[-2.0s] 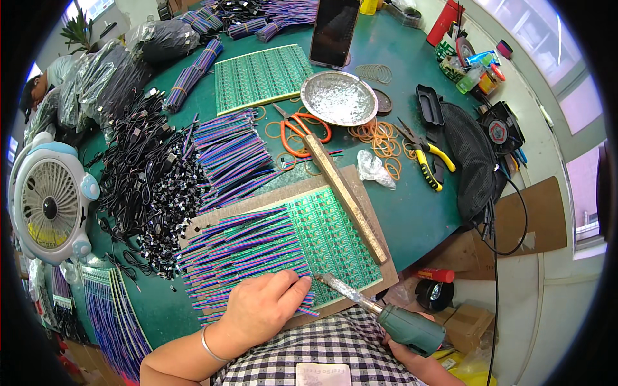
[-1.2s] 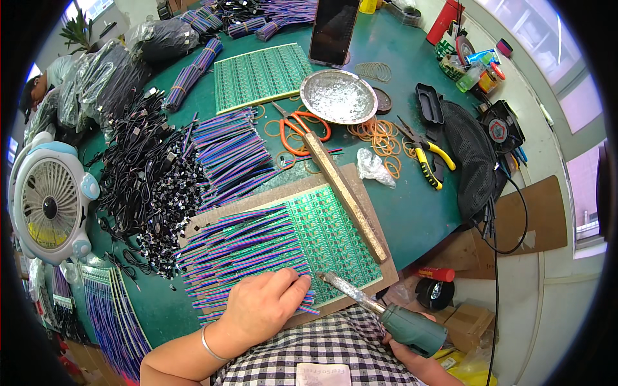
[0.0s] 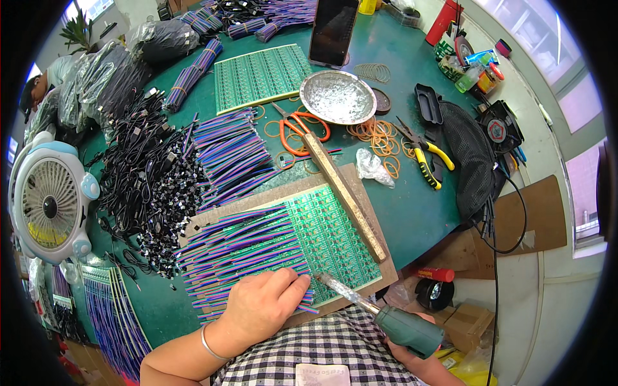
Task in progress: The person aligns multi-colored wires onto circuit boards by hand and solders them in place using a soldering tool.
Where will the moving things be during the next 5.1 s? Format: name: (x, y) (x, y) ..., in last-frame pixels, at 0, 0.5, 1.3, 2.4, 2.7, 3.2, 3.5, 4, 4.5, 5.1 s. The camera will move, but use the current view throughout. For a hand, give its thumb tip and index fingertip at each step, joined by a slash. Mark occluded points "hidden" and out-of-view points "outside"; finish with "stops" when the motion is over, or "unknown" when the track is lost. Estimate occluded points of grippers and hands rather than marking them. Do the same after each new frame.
green soldering gun: (394, 323) (394, 324) (397, 326) (406, 322) (399, 326) (403, 324) (395, 325) (461, 257) (487, 178) (396, 266)
small bunch of multi-colored wires: (306, 309) (306, 309) hidden (306, 309) (306, 310) (306, 311) (307, 311) (308, 307) (278, 247) (342, 211)
right hand: (385, 339)/(391, 329) (385, 341)/(388, 330) (385, 340)/(392, 331) (384, 343)/(390, 331) (387, 342)/(395, 326) (388, 339)/(393, 334) (386, 341)/(395, 328) (437, 276)/(442, 257) (483, 192)/(477, 164) (368, 320)/(347, 280)

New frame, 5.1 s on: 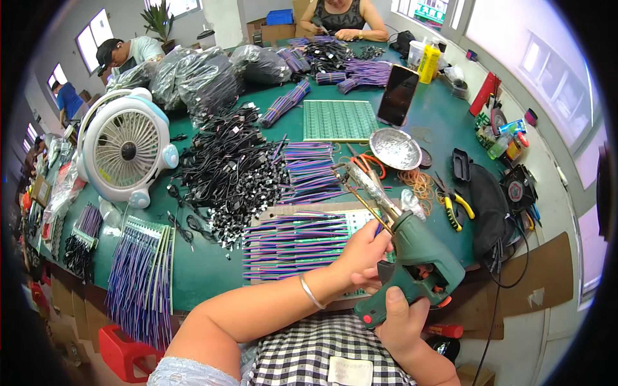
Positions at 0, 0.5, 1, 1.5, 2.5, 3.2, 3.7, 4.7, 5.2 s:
green soldering gun: (415, 251) (392, 253) (372, 236) (453, 216) hidden hidden (408, 219) (417, 216) (438, 272)
small bunch of multi-colored wires: (379, 230) (367, 215) (353, 199) (339, 182) (305, 180) (347, 228) hidden hidden hidden
left hand: (390, 239)/(396, 233) (369, 223)/(389, 222) (386, 237)/(390, 210) (346, 179)/(352, 175) (312, 182)/(320, 172) (350, 234)/(354, 222) (371, 282)/(370, 275) (381, 284)/(378, 275) (336, 293)/(353, 274)
right hand: (393, 287)/(379, 263) (367, 291)/(364, 265) (354, 274)/(359, 267) (417, 268)/(400, 254) (404, 286)/(415, 266) (420, 267)/(422, 254) (388, 274)/(389, 268) (392, 272)/(389, 258) (404, 293)/(415, 272)

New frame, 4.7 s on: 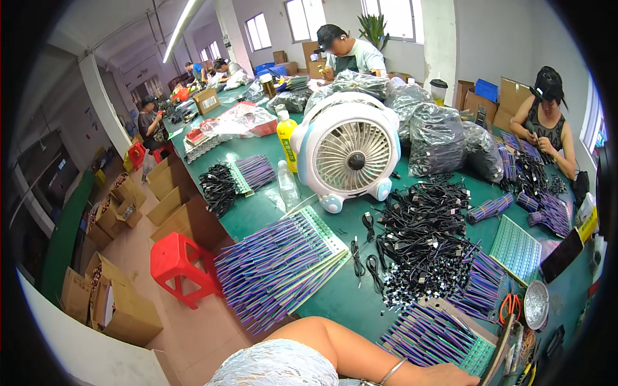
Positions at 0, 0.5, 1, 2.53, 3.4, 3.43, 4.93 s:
green soldering gun: (512, 372) outside outside outside outside outside outside
small bunch of multi-colored wires: hidden hidden (415, 383) outside stops
left hand: outside outside/(450, 385) (422, 379)/(435, 378) outside/(431, 384) stops

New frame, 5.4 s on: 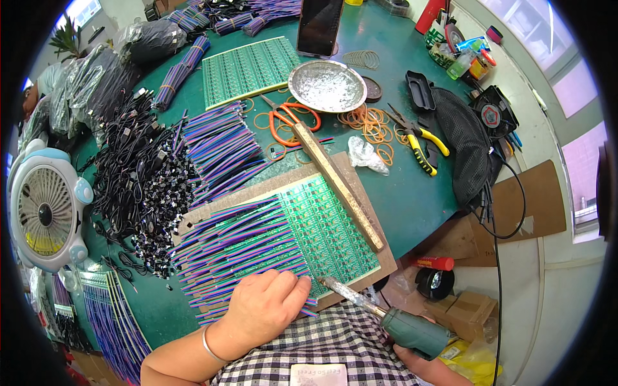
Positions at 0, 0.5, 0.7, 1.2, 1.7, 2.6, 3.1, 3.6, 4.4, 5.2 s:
green soldering gun: (401, 326) (408, 325) (401, 325) (404, 325) (397, 325) (412, 313) (418, 305) (418, 303) (414, 323) (401, 325)
small bunch of multi-colored wires: (307, 312) (307, 313) (305, 312) (306, 312) (307, 311) (306, 308) (293, 314) (291, 295) (307, 315) (309, 317)
left hand: (296, 296)/(303, 283) (297, 296)/(304, 285) (293, 298)/(302, 284) (293, 299)/(302, 284) (294, 296)/(303, 283) (294, 298)/(301, 283) (305, 310)/(318, 285) (309, 296)/(315, 286) (295, 305)/(308, 289) (294, 307)/(307, 291)
right hand: (384, 347)/(388, 325) (388, 345)/(394, 320) (385, 348)/(393, 318) (386, 346)/(395, 319) (388, 344)/(389, 330) (401, 335)/(391, 310) (407, 327)/(399, 305) (408, 326)/(407, 296) (407, 344)/(398, 328) (386, 346)/(392, 319)

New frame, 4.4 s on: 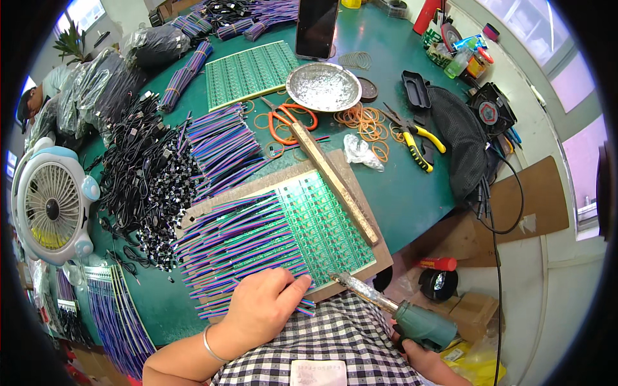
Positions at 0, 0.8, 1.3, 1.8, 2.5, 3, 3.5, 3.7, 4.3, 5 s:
green soldering gun: (412, 320) (399, 322) (397, 324) (394, 322) (401, 325) (400, 327) (408, 325) (408, 324) (401, 327) (412, 315)
small bunch of multi-colored wires: (304, 308) (306, 311) (306, 310) (305, 309) (305, 310) (306, 312) (305, 311) (305, 311) (308, 311) (270, 334)
left hand: (293, 298)/(305, 282) (291, 301)/(305, 284) (291, 299)/(304, 285) (292, 299)/(303, 284) (293, 299)/(304, 285) (293, 299)/(303, 286) (294, 299)/(304, 285) (293, 299)/(304, 285) (295, 301)/(304, 286) (279, 309)/(294, 287)
right hand: (405, 341)/(397, 326) (384, 343)/(391, 316) (384, 344)/(392, 317) (390, 341)/(393, 324) (388, 345)/(398, 318) (385, 347)/(393, 321) (387, 351)/(396, 325) (390, 349)/(399, 329) (392, 343)/(397, 330) (400, 336)/(392, 318)

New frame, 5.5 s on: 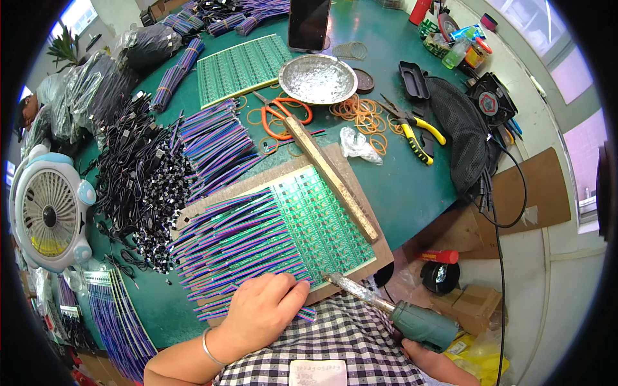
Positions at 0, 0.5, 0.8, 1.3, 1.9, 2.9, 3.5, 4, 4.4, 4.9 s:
green soldering gun: (410, 320) (402, 324) (401, 324) (400, 326) (401, 329) (400, 332) (401, 332) (414, 326) (427, 306) (402, 211)
small bunch of multi-colored wires: (304, 314) (305, 317) (304, 317) (305, 317) (305, 316) (308, 316) (309, 316) (310, 317) (287, 317) (298, 262)
left hand: (292, 301)/(304, 287) (295, 303)/(305, 288) (294, 303)/(305, 289) (293, 303)/(305, 289) (294, 301)/(305, 289) (297, 302)/(306, 290) (296, 303)/(305, 289) (296, 305)/(304, 291) (280, 301)/(290, 286) (307, 257)/(323, 246)
right hand: (393, 342)/(392, 325) (393, 345)/(395, 328) (392, 342)/(395, 327) (395, 343)/(402, 325) (395, 344)/(405, 323) (392, 346)/(401, 324) (391, 351)/(397, 329) (397, 343)/(398, 328) (410, 328)/(406, 312) (403, 244)/(384, 216)

